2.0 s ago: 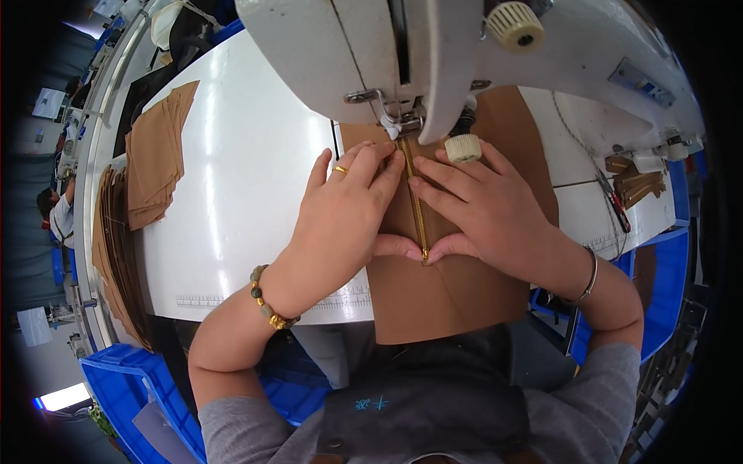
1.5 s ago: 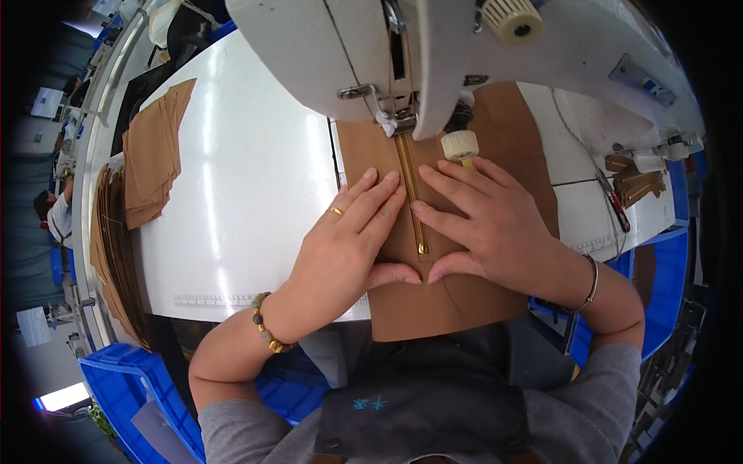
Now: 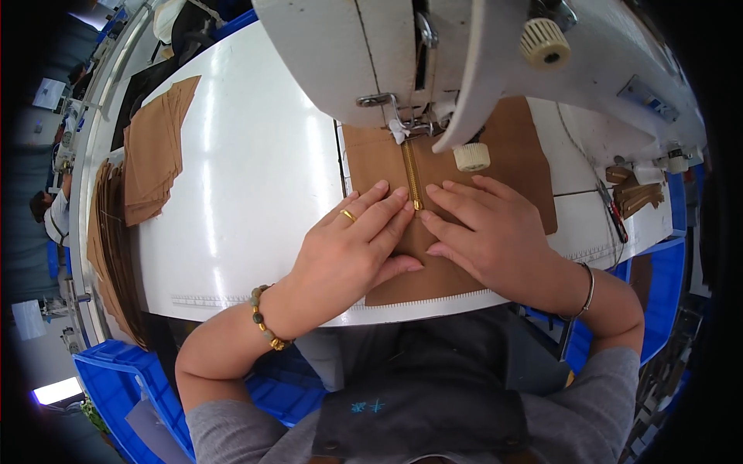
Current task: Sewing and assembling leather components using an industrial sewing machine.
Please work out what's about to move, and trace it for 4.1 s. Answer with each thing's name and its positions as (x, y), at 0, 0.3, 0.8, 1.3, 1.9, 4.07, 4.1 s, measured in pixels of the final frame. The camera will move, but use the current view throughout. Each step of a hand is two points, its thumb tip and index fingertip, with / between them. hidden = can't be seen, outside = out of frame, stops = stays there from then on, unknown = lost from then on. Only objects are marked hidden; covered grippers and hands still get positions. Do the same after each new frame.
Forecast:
large brown panel with gold zipper: (453, 180) (448, 158) (443, 139) (440, 145) stops
left hand: (406, 264)/(409, 205) (407, 235)/(403, 177) (409, 208)/(397, 162) (410, 215)/(403, 160) (409, 209)/(401, 154) (415, 198)/(403, 155) (414, 198)/(403, 154)
right hand: (436, 252)/(428, 212) (436, 228)/(429, 192) (431, 208)/(419, 167) (441, 168)/(427, 142) (426, 202)/(425, 167) unknown

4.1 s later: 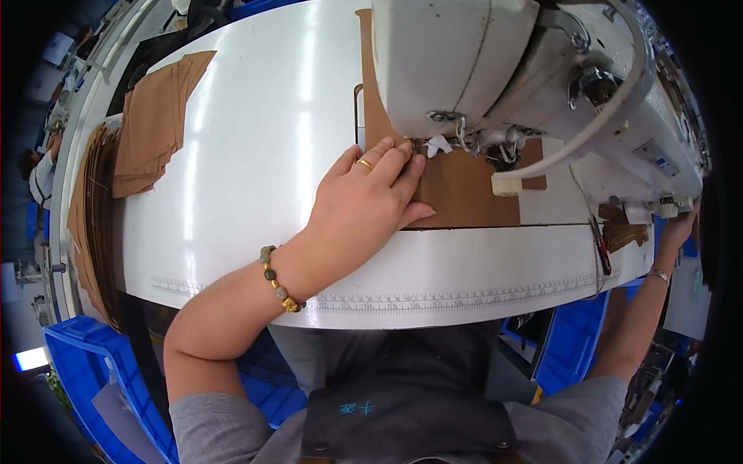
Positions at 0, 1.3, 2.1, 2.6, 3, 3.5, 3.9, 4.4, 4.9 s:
large brown panel with gold zipper: (453, 165) (490, 201) (477, 213) (474, 209) (471, 208) stops
left hand: (421, 209)/(417, 166) (450, 321)/(452, 286) (413, 245)/(407, 176) (412, 240)/(403, 167) (412, 234)/(403, 161) (412, 235)/(403, 160) (412, 232)/(405, 159) stops
right hand: (697, 197)/(696, 183) (446, 311)/(428, 299) (438, 235)/(440, 184) (435, 223)/(445, 186) (436, 217)/(452, 188) (433, 221)/(447, 180) (444, 208)/(457, 176) (513, 125)/(508, 117) (473, 220)/(503, 211)

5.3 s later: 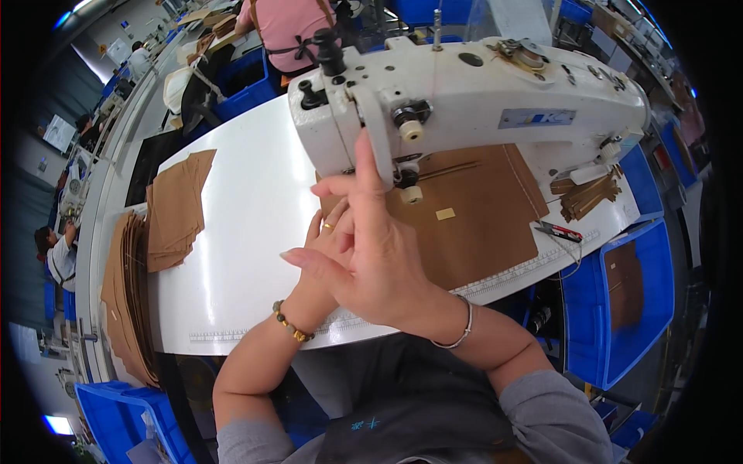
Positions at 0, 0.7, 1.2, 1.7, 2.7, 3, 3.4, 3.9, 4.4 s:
large brown panel with gold zipper: (434, 216) (426, 211) (430, 232) (442, 311) (430, 314) (430, 290) (642, 270) (616, 276) hidden
red and black thread snips: (558, 231) (558, 231) (573, 227) (440, 242) (582, 236) stops
brown zipper with gold teeth: hidden hidden hidden hidden hidden hidden hidden (592, 193) (625, 198)
left hand: (386, 250)/(377, 208) (373, 259)/(386, 236) (375, 290)/(390, 262) (386, 366)/(401, 348) (374, 366)/(391, 353) (361, 359)/(365, 343) (337, 326)/(332, 300) (303, 318)/(297, 293) (197, 220)/(195, 221)
right hand: (298, 253)/(363, 140) (369, 289)/(360, 254) (588, 238)/(587, 228) (459, 247)/(448, 223) (475, 253)/(495, 235) (511, 266)/(524, 260) (663, 295)/(664, 302) (616, 194)/(612, 184) (649, 184)/(646, 167)

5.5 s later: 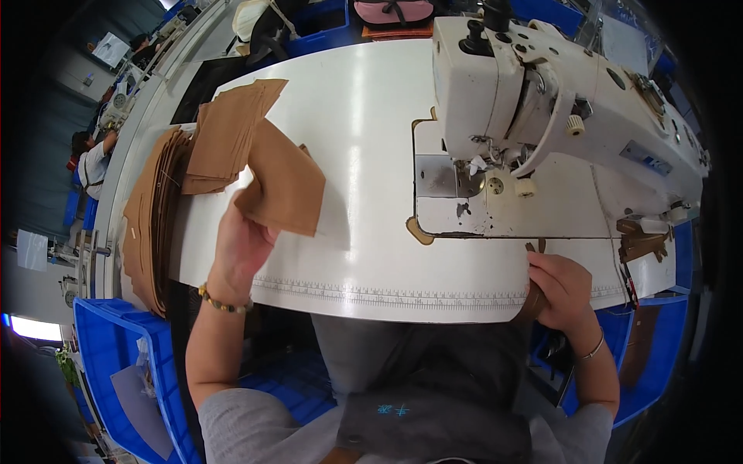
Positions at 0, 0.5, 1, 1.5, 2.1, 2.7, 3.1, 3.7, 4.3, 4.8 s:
small brown rectangular fabric piece: (282, 183) (353, 245) (376, 235) (413, 244) (402, 240) (470, 264) (459, 260) (461, 261) (467, 266) (484, 255)
brown zipper with gold teeth: (535, 290) (483, 244) (495, 288) (469, 231) (498, 229) (507, 267) (505, 279) stops
left hand: (243, 184)/(265, 176) (321, 261)/(320, 256) (358, 259)/(348, 245) (424, 174)/(413, 166) (371, 226)/(356, 174) (451, 281)/(432, 215) (409, 217)/(411, 198) (428, 234)/(448, 202) (442, 246)/(450, 202) (452, 228)/(455, 186)
right hand: (527, 284)/(534, 271) (500, 208)/(489, 192) (500, 258)/(482, 242) (456, 196)/(469, 178) (517, 211)/(519, 204) (490, 256)/(476, 235) (471, 238)/(463, 212) (465, 238)/(461, 209) (481, 230)/(465, 210) (488, 211)/(473, 192)

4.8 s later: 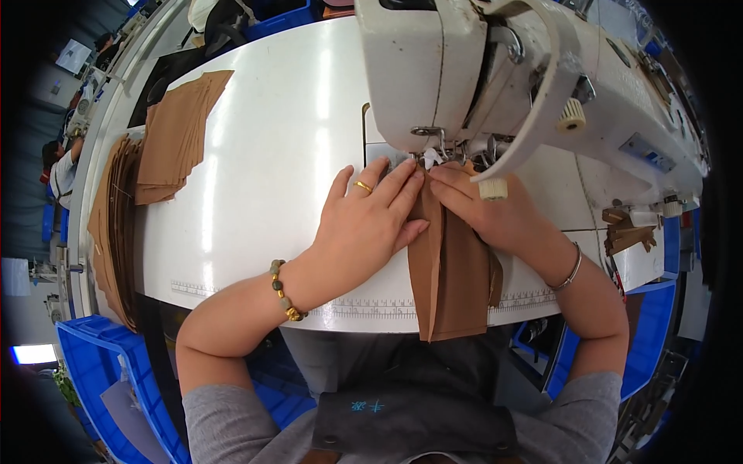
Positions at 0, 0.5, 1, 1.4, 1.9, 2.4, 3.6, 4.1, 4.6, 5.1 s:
brown zipper with gold teeth: (496, 276) (480, 282) (462, 289) (446, 294) (436, 253) (433, 250) (433, 257) (433, 259) (438, 252) (438, 247)
left hand: (414, 223)/(415, 176) (399, 340)/(410, 323) (406, 251)/(414, 215) (404, 253)/(417, 198) (409, 261)/(414, 203) (412, 263)/(415, 189) (413, 271)/(410, 197) (411, 272)/(415, 202) (416, 266)/(421, 193) (417, 257)/(422, 188)
right hand: (455, 203)/(437, 182) (452, 290)/(431, 276) (447, 353)/(432, 331) (454, 274)/(447, 259) (442, 238)/(433, 224) (441, 219)/(432, 193) (438, 236)/(427, 200) (445, 232)/(433, 202) (449, 224)/(436, 194) (448, 217)/(435, 189)

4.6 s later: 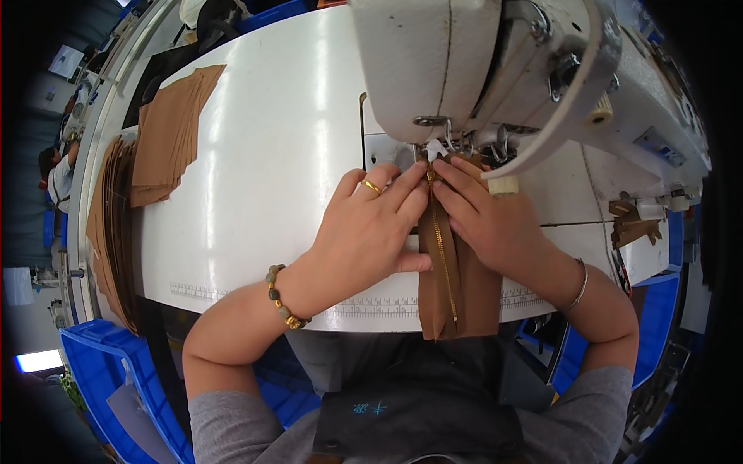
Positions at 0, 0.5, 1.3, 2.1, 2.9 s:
left hand: (418, 261)/(423, 185) (420, 252)/(424, 180) (410, 282)/(434, 236) (434, 328)/(438, 280) (108, 253)/(109, 253)
right hand: (452, 217)/(438, 186) (451, 210)/(437, 181) (442, 339)/(435, 333) (431, 247)/(428, 188) (440, 266)/(437, 181)

